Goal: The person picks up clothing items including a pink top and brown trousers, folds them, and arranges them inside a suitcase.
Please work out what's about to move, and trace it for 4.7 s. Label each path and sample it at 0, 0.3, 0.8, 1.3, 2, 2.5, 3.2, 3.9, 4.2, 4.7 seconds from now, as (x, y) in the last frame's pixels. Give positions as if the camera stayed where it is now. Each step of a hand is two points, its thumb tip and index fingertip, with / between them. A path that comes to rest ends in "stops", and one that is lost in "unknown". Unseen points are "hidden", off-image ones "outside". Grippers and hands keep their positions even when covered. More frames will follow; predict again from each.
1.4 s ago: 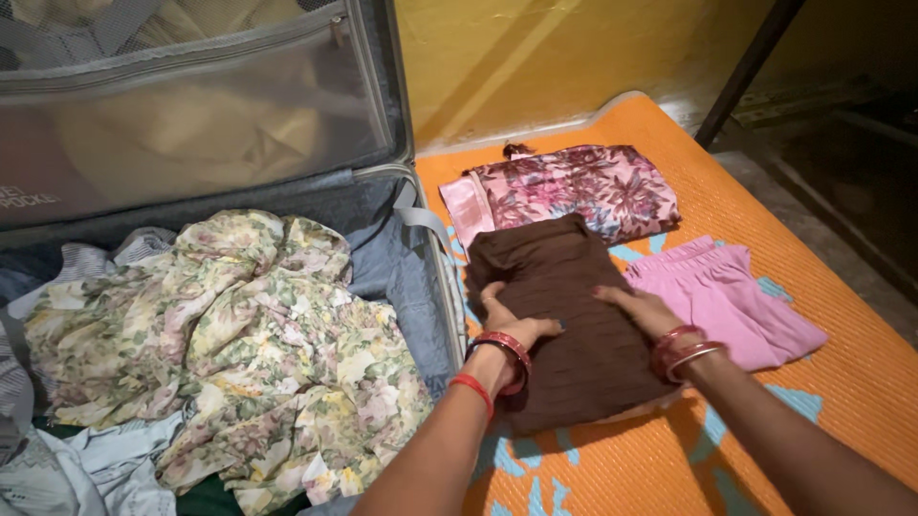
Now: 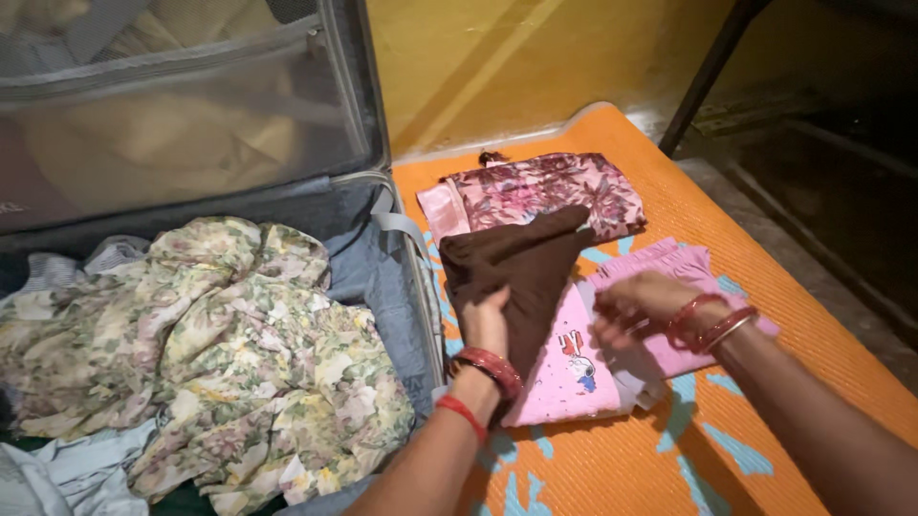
brown folded top: (514, 294) (504, 277) (472, 263) (499, 214) (538, 312) (544, 318) (532, 322) stops
pink top with cartoon print: (562, 365) (554, 353) (591, 296) (723, 219) (661, 302) (655, 304) (668, 304) stops
left hand: (503, 285)/(505, 285) (470, 265)/(478, 270) (431, 223)/(455, 221) (533, 252)/(533, 237) (577, 363)/(562, 322) (540, 304)/(525, 272) (486, 320)/(460, 290) (576, 314)/(577, 279) (578, 324)/(577, 299) (583, 335)/(580, 305)
right hand: (601, 293)/(599, 313) (568, 343)/(581, 353) (615, 270)/(601, 271) (765, 185)/(738, 171) (714, 318)/(709, 292) (668, 312)/(709, 284) (566, 302)/(575, 270) (688, 261)/(691, 251) (621, 284)/(643, 266) (616, 279)/(625, 273)

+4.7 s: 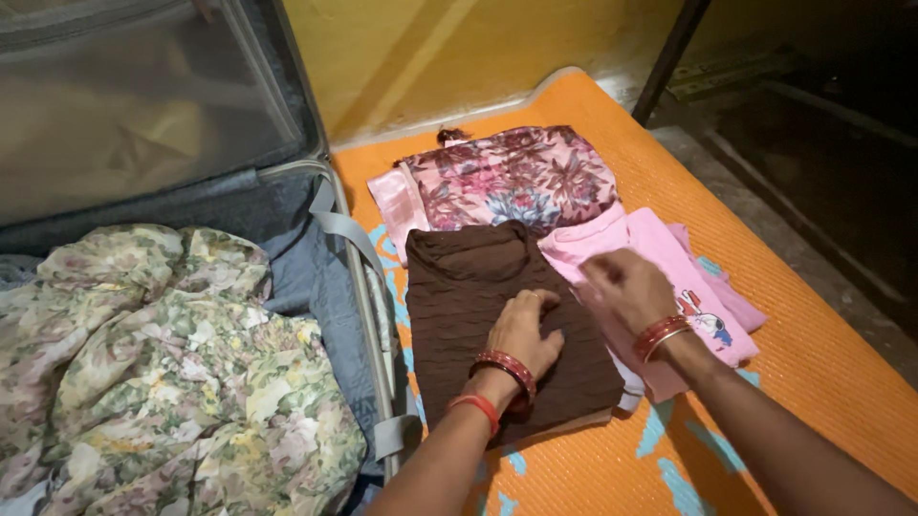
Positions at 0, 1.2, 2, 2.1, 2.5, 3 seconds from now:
left hand: (559, 334)/(556, 301) (556, 343)/(546, 285) (140, 434)/(140, 361) (87, 476)/(85, 404) outside outside
right hand: (595, 269)/(604, 262) (614, 254)/(642, 219) (263, 293)/(254, 235) (238, 316)/(229, 258) (187, 360)/(188, 307) (81, 438)/(68, 407)

